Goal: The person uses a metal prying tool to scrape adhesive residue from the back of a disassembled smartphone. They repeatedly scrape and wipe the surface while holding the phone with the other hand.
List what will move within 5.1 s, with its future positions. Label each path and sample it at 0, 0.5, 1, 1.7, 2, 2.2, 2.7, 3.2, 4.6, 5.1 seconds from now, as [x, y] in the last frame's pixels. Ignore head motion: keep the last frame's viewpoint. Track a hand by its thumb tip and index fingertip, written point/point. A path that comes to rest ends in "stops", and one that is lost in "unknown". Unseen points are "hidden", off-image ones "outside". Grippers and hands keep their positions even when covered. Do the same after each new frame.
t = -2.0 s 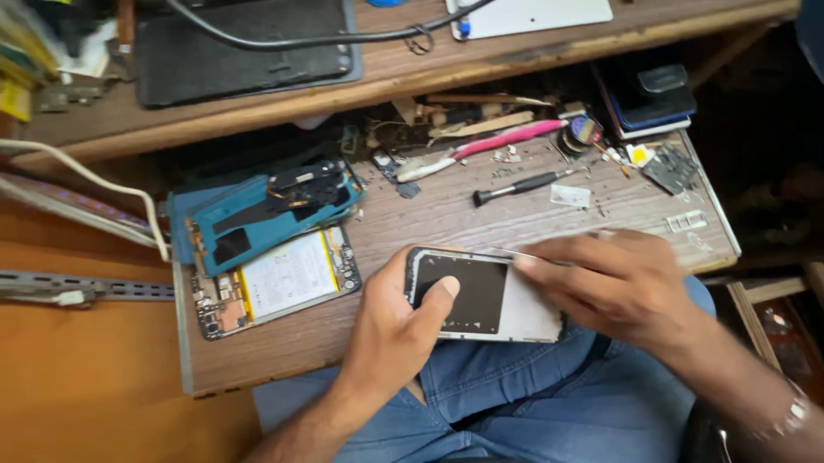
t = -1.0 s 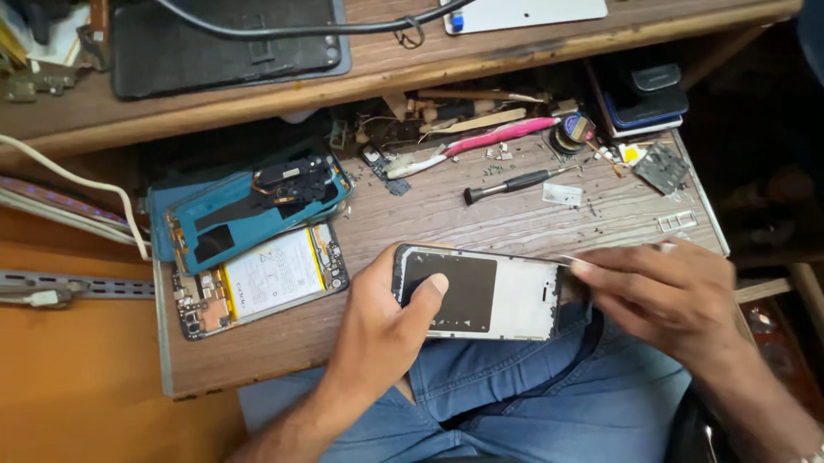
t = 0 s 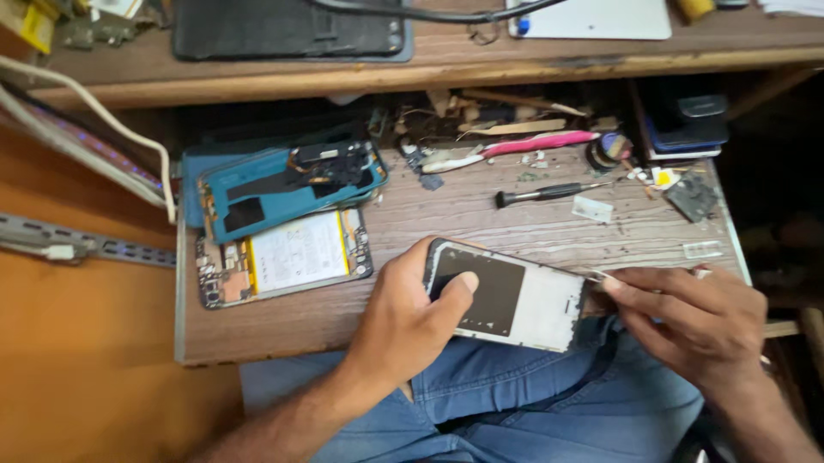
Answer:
metal tweezers (prying tool): [600, 277] [551, 263] [511, 246] [480, 232] [578, 183] [571, 204] [553, 250] [522, 247] [517, 251] [553, 259]
left hand: [469, 278]/[465, 272] [473, 282]/[468, 272] [482, 278]/[478, 264] [482, 279]/[479, 263] [476, 283]/[483, 267] [471, 282]/[478, 264] stops
right hand: [612, 295]/[600, 275] [565, 279]/[553, 261] [537, 273]/[517, 253] [516, 257]/[496, 240] [583, 190]/[573, 165] [478, 250]/[489, 220] [526, 244]/[526, 235] [500, 255]/[509, 246] [496, 259]/[508, 252] [522, 263]/[533, 257]

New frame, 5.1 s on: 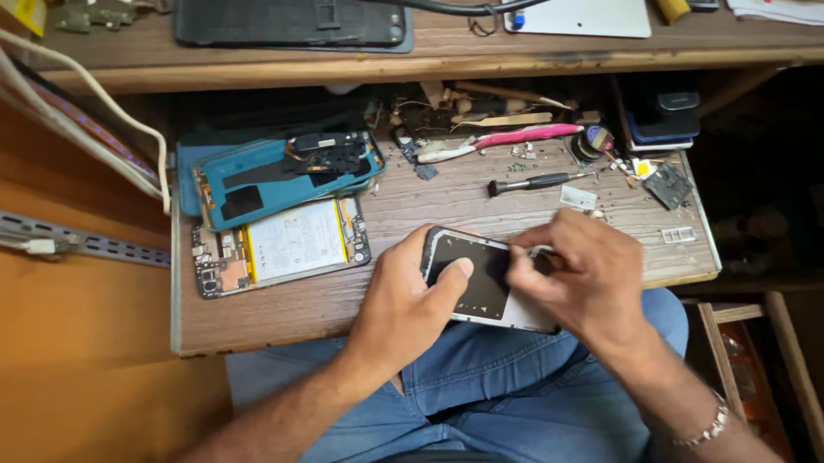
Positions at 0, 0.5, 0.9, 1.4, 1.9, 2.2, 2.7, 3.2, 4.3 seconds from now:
metal tweezers (prying tool): [541, 250] [556, 250] [579, 254] [593, 253] [582, 255] [575, 256] [585, 253] [576, 247] [581, 258]
left hand: [463, 265]/[465, 254] [459, 260]/[464, 242] [457, 261]/[463, 244] [454, 260]/[459, 242] stops
right hand: [512, 254]/[522, 248] [526, 246]/[536, 247] [551, 245]/[561, 246] [562, 245]/[570, 242] [607, 218]/[616, 241] [545, 248]/[548, 243] [559, 253]/[569, 243] [558, 252]/[564, 239] [549, 252]/[560, 244]

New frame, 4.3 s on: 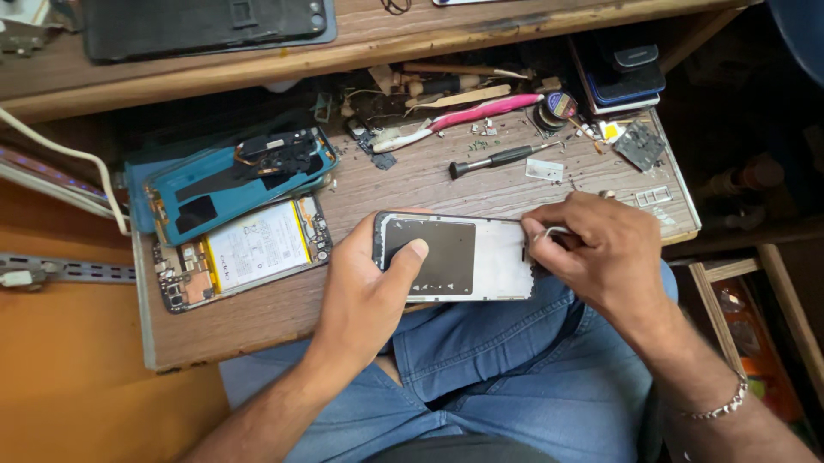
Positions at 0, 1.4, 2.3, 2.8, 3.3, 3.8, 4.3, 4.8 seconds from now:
smartphone frame with black and silver plate: [453, 257] [452, 258] [450, 255] [450, 271] [425, 297] [423, 265] stops
metal tweezers (prying tool): [556, 231] [543, 246] [597, 188] [629, 222] [663, 224] [562, 275] [561, 277] [553, 274]
left hand: [421, 245]/[428, 228] [416, 246]/[423, 223] [405, 242]/[401, 191] [394, 247]/[399, 197] [367, 272]/[366, 218] [379, 250]/[375, 207] stops
right hand: [524, 228]/[535, 219] [532, 233]/[545, 226] [607, 190]/[582, 157] [650, 214]/[634, 185] [673, 227]/[642, 206] [530, 261]/[538, 241] [525, 262]/[523, 249] [519, 262]/[524, 250]

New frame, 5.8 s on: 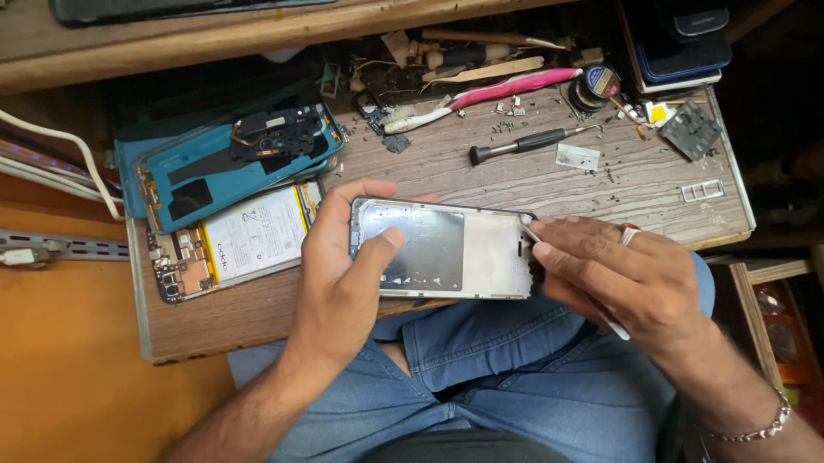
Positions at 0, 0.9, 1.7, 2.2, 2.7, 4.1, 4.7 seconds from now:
smartphone frame with black and silver plate: [443, 248] [443, 249] [445, 248] [454, 243] stops
metal tweezers (prying tool): [573, 279] [608, 305] [562, 215] [535, 200] [541, 193] [625, 250] [595, 252]
left hand: [396, 234]/[396, 190] [393, 234]/[392, 199] [394, 233]/[395, 198] [405, 228]/[403, 190] [414, 225]/[412, 190] [410, 227]/[408, 189] [407, 227]/[405, 189]
right hand: [539, 279]/[540, 248] [546, 268]/[535, 249] [522, 222]/[526, 202] [515, 220]/[530, 206] [510, 223]/[528, 200] [590, 218]/[561, 210] [562, 247]/[533, 217]

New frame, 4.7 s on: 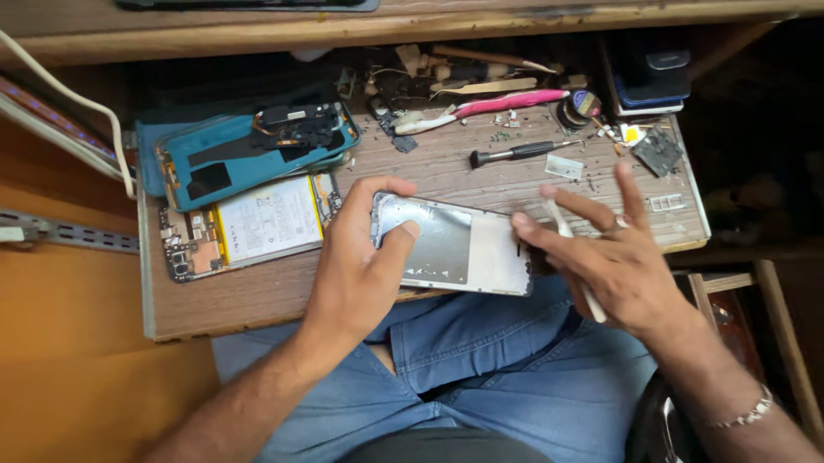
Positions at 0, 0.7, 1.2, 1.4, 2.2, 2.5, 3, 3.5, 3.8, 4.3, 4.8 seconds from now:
smartphone frame with black and silver plate: [452, 244] [453, 244] [452, 251] [448, 255] [439, 271] [440, 272] [441, 269] stops
metal tweezers (prying tool): [574, 257] [582, 271] [607, 254] [595, 274] [571, 288] [589, 302] [587, 296] [583, 292] [582, 294] [566, 286] [551, 285]
left hand: [407, 226]/[406, 192] [412, 227]/[410, 186] [409, 235]/[407, 195] [405, 239]/[402, 197] [396, 258]/[390, 223] [397, 259]/[389, 226] [398, 255]/[392, 224] [396, 253]/[393, 222] [398, 249]/[395, 216] stops
right hand: [544, 253]/[520, 224] [546, 251]/[533, 222] [566, 236]/[575, 216] [554, 252]/[567, 241] [542, 259]/[538, 245] [555, 270]/[554, 255] [561, 258]/[553, 241] [557, 246]/[549, 232] [560, 259]/[548, 244] [541, 255]/[538, 244] [545, 264]/[535, 247]

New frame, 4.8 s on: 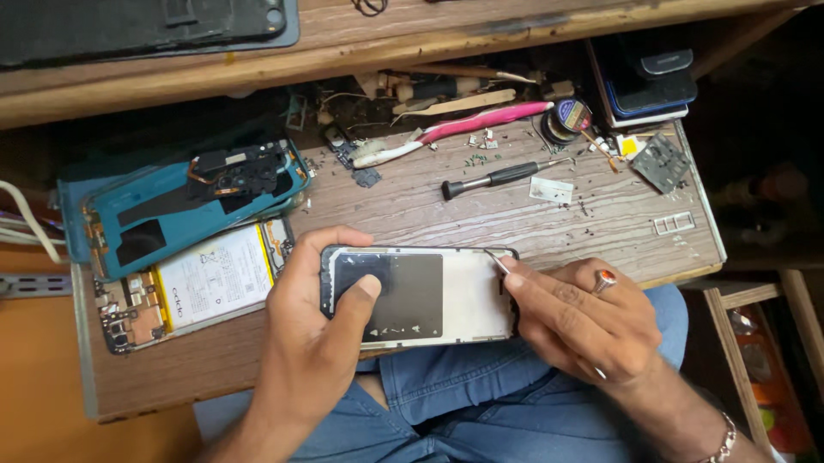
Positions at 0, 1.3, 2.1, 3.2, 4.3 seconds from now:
metal tweezers (prying tool): [546, 315] [544, 313] [553, 317] [660, 275] [624, 278]
right hand: [539, 289]/[526, 274] [535, 288]/[525, 271] [529, 289]/[519, 269] [640, 276]/[610, 251] [601, 251]/[596, 227]

